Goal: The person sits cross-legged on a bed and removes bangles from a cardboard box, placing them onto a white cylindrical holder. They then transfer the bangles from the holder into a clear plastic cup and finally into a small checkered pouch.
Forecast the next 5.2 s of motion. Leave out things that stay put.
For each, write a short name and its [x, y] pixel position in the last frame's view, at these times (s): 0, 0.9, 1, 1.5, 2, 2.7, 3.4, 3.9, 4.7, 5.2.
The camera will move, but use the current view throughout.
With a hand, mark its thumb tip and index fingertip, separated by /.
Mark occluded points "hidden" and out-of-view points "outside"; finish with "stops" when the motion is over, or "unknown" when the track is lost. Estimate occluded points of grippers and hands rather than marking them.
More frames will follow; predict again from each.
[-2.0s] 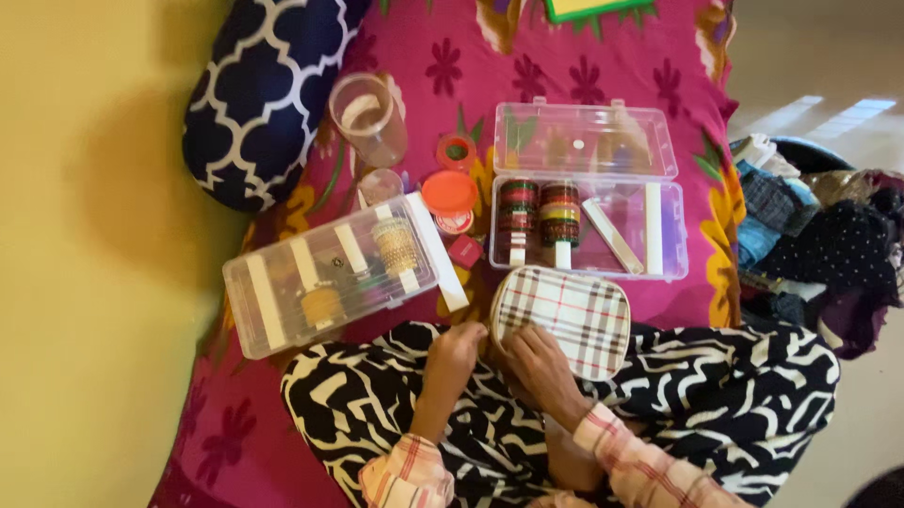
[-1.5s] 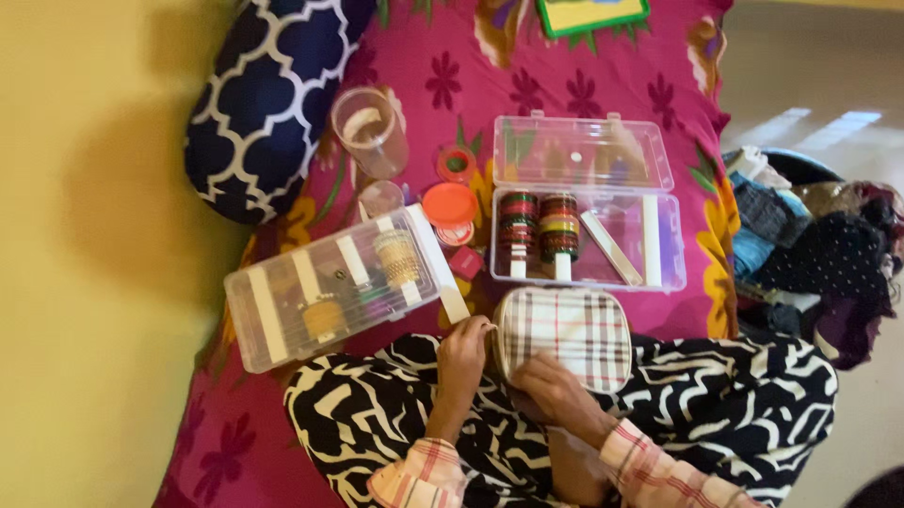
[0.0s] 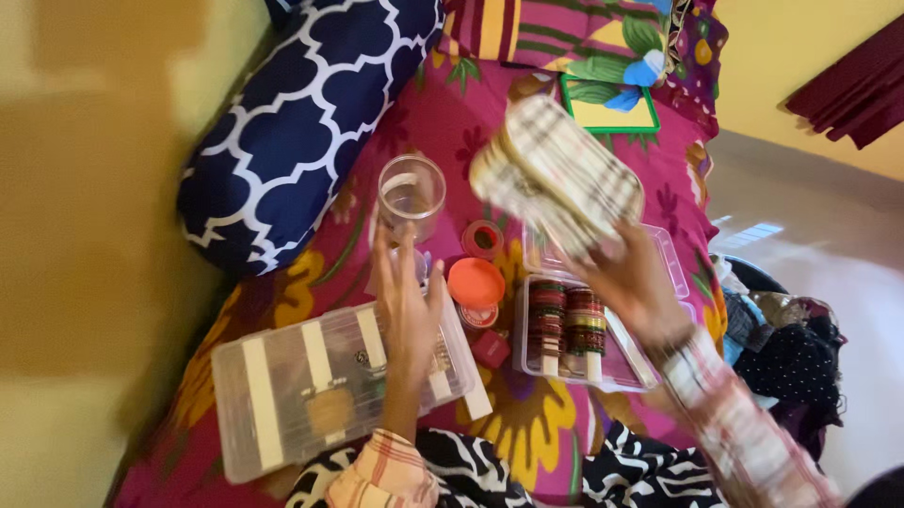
checkered zip pouch: [558, 176] [430, 104] stops
clear plastic cup: [410, 199] [490, 237] [518, 291] [550, 359] [551, 360] [561, 323] [525, 326] stops
white holder with stack of red, yellow and green bangles: [585, 323] [585, 323] [585, 323] [541, 238] [560, 234] [629, 327] [623, 347] [616, 349] [613, 336] [612, 345]
thin dark green bangle: hidden hidden hidden hidden hidden hidden [630, 311] [616, 279] hidden hidden
left hand: [440, 264]/[406, 223] [472, 312]/[471, 286] [509, 345]/[510, 333] [529, 409]/[533, 392] [533, 405]/[534, 389] [601, 376]/[600, 341] [600, 328]/[594, 268] [585, 306]/[558, 258] [492, 346]/[491, 348] [609, 327]/[603, 304]
right hand: [618, 225]/[598, 212] [623, 284]/[622, 268] [621, 303]/[618, 287] [543, 287]/[551, 258] [559, 285]/[562, 254] [628, 385]/[623, 341] [627, 403]/[609, 354] [622, 402]/[606, 354] [612, 389]/[601, 345] [613, 400]/[600, 354]

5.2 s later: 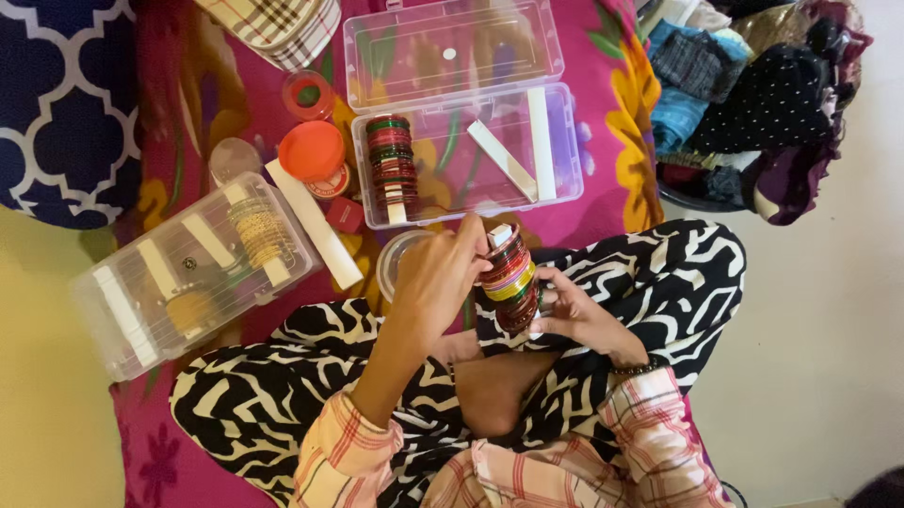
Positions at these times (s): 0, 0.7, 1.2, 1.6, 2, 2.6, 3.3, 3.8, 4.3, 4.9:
thin red and gold bangle: [500, 243] [435, 218] hidden hidden hidden hidden hidden hidden hidden hidden
thin red bangle: hidden hidden hidden hidden [497, 243] [442, 252] hidden hidden hidden hidden
left hand: [491, 262]/[477, 240] [421, 237]/[393, 228] [432, 274]/[427, 273] [430, 279]/[428, 273] [480, 254]/[470, 243] [453, 245]/[441, 231] [432, 272]/[429, 276] [463, 274]/[455, 262] [483, 257]/[468, 245] [423, 290]/[415, 282]

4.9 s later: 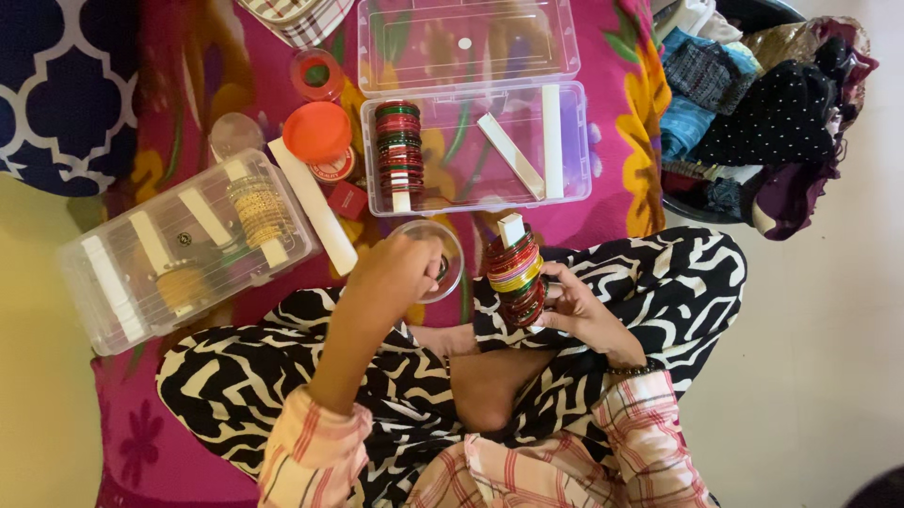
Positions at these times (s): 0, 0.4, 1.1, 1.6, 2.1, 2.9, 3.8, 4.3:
thin dark green bangle: hidden hidden [503, 241] [433, 206] hidden hidden hidden hidden
left hand: [432, 280]/[425, 271] [430, 267]/[429, 267] [497, 256]/[484, 240] [441, 234]/[414, 228] [433, 258]/[432, 261] [497, 251]/[498, 214] [426, 247]/[419, 247] [431, 257]/[431, 251]

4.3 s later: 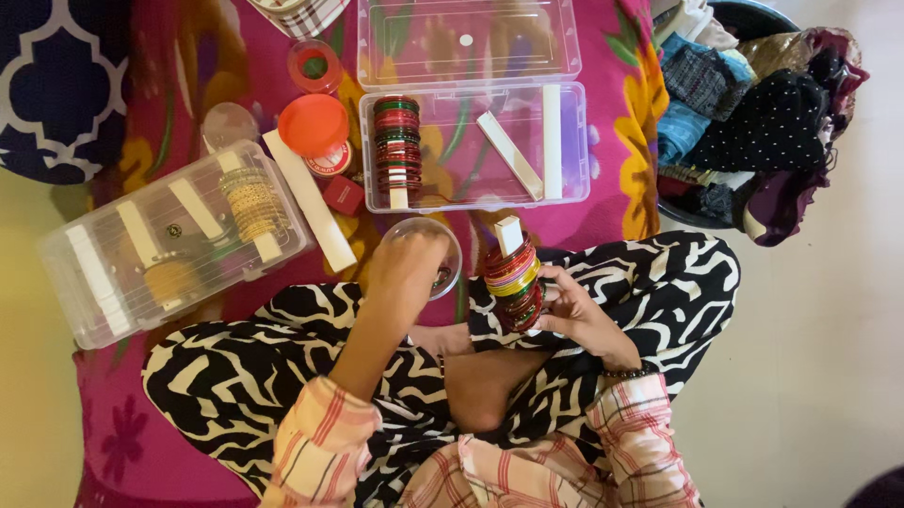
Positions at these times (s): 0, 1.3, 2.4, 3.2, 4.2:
left hand: [436, 258]/[437, 252] [432, 269]/[424, 260] [498, 261]/[488, 238] [457, 227]/[433, 207] [419, 207]/[382, 176]

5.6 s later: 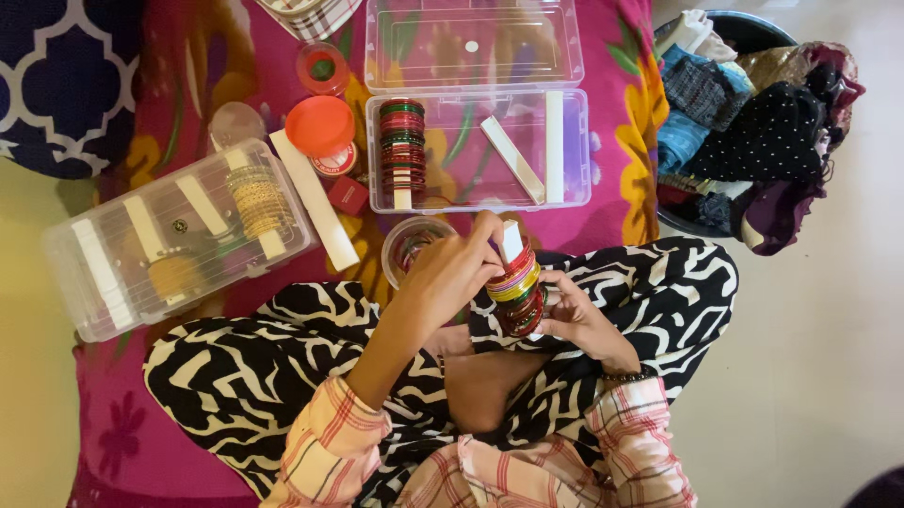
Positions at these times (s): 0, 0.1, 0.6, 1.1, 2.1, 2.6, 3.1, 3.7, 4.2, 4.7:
thin red bangle: [503, 254] [504, 254] [446, 253] hidden hidden hidden hidden hidden hidden hidden
thin red and gold bangle: hidden hidden hidden hidden hidden hidden hidden [509, 267] [441, 224] hidden
left hand: [500, 266]/[492, 235] [499, 262]/[488, 232] [439, 261]/[427, 246] [447, 267]/[443, 255] [468, 230]/[442, 218] [427, 259]/[433, 237] [438, 257]/[436, 245] [503, 279]/[494, 264] [442, 238]/[421, 227] [431, 255]/[433, 251]

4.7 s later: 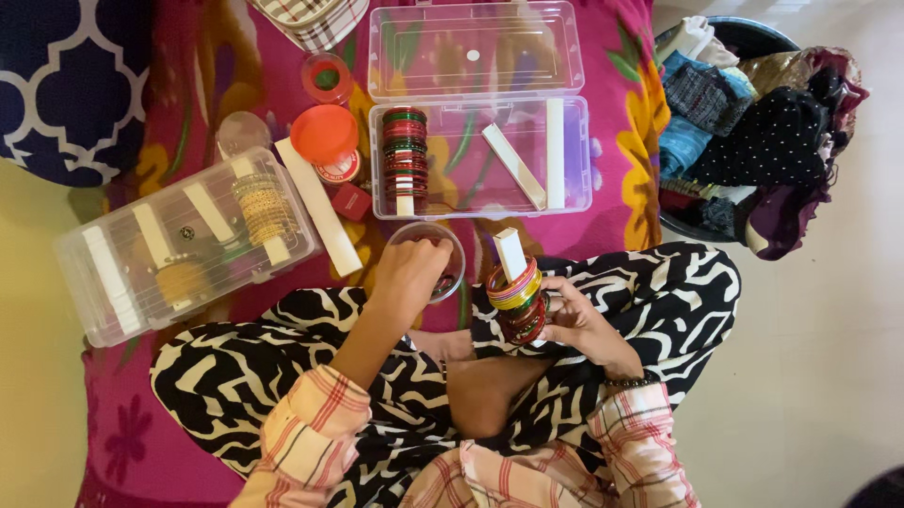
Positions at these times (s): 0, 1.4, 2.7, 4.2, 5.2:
thin pink bangle: hidden hidden hidden [507, 275] [440, 249]
left hand: [434, 258]/[436, 255] [433, 268]/[421, 250] [502, 285]/[494, 252] [483, 285]/[475, 264] [422, 252]/[421, 237]

